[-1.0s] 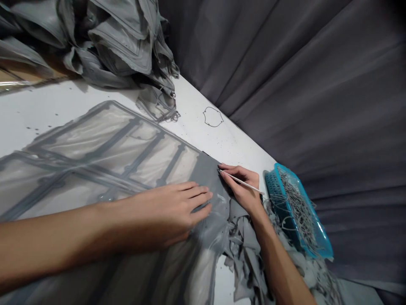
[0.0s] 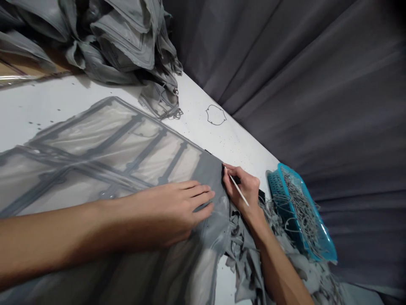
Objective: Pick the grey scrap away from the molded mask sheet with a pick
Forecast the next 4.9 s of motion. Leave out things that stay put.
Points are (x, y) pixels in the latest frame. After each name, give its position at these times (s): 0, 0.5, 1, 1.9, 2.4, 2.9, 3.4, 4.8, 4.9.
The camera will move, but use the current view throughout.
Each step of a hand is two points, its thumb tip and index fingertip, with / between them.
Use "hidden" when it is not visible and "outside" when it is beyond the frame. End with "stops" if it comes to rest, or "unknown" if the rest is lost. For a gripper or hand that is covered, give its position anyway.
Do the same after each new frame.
thin white pick: (238, 188) (241, 186) (240, 187) (248, 180) (237, 185) (236, 185) (241, 182) (231, 189) (238, 187)
right hand: (225, 171)/(223, 176) (224, 174)/(223, 177) (224, 175)/(222, 178) (230, 164)/(228, 171) (222, 174)/(220, 176) (221, 174)/(219, 176) (222, 170)/(221, 174) (220, 174)/(216, 180) (223, 171)/(220, 174)

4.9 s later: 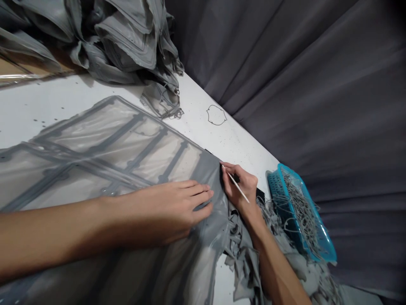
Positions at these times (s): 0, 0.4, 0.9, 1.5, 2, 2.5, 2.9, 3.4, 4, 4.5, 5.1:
thin white pick: (237, 186) (242, 182) (242, 214) (238, 221) (236, 229) (229, 242) (242, 229) (236, 232) (235, 234) (224, 248) (234, 234)
grey molded mask sheet: (119, 187) (119, 186) (113, 190) (112, 189) (111, 189) (112, 189) (109, 192) stops
left hand: (190, 225)/(206, 212) (191, 223)/(207, 212) (191, 218)/(209, 204) (193, 215)/(205, 209) (193, 214)/(200, 210) (197, 215)/(198, 211) (196, 215)/(197, 212) (194, 215)/(198, 212) (194, 216)/(198, 212) stops
right hand: (222, 170)/(219, 174) (223, 169)/(222, 172) (215, 204)/(214, 206) (215, 207)/(213, 213) (214, 209)/(212, 217) (214, 208)/(209, 219) (217, 205)/(217, 216) (214, 209)/(213, 219) (214, 210)/(212, 218) (212, 214)/(203, 219) (213, 210)/(211, 215)

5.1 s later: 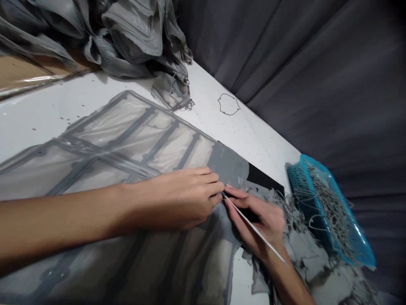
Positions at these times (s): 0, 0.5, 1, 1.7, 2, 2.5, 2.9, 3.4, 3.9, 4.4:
thin white pick: (254, 229) (245, 240) (255, 223) (254, 232) (252, 233) (246, 238) (251, 214) (256, 221) (250, 236) (239, 242)
right hand: (230, 203)/(228, 208) (230, 207)/(223, 212) (235, 196)/(232, 201) (231, 203)/(229, 212) (231, 204)/(226, 212) (231, 201)/(223, 209) (234, 192)/(231, 197) (231, 200)/(230, 205) (231, 203)/(229, 210) (231, 207)/(221, 208)

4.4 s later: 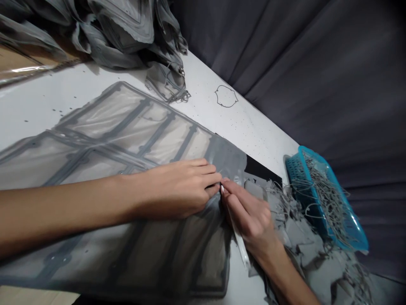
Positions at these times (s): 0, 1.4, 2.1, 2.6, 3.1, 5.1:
thin white pick: (236, 229) (262, 259) (254, 252) (243, 265) (246, 253) (252, 253)
left hand: (209, 197)/(210, 195) (210, 196)/(208, 196) (205, 226)/(200, 215) unknown
right hand: (228, 197)/(218, 198) (228, 219)/(226, 227) (226, 219)/(220, 224) (227, 225)/(218, 229) (223, 210)/(221, 223) (227, 216)/(222, 226)

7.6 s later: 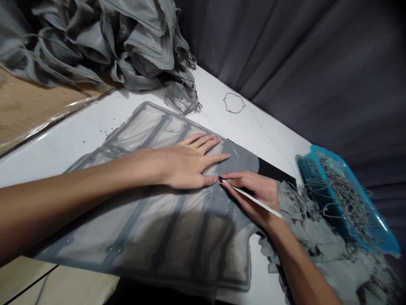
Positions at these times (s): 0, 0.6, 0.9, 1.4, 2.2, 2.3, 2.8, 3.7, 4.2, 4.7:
thin white pick: (252, 198) (251, 200) (250, 199) (252, 195) (245, 209) (245, 207) (239, 201) (250, 202) (248, 205) (247, 201)
grey molded mask sheet: (155, 180) (155, 182) (156, 184) (156, 184) (156, 185) (156, 185) (153, 186) (156, 189) stops

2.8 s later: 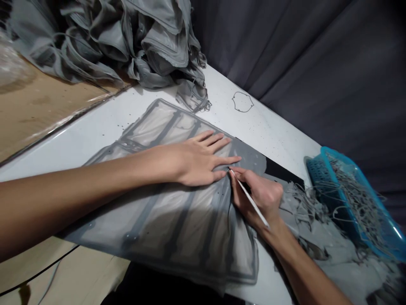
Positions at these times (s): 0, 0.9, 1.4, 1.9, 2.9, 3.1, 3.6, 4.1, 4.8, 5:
thin white pick: (250, 199) (262, 200) (259, 204) (259, 200) (263, 185) (274, 183) (263, 193) (256, 208) (252, 205) (259, 200)
left hand: (232, 174)/(242, 160) (230, 181)/(239, 158) stops
right hand: (236, 175)/(235, 184) (235, 183)/(237, 191) (236, 184)/(236, 193) (236, 179)/(237, 189) (239, 170)/(240, 179) (240, 171)/(242, 177) (236, 181)/(237, 187) (238, 187)/(232, 193) (239, 181)/(236, 189) (242, 175)/(242, 183)

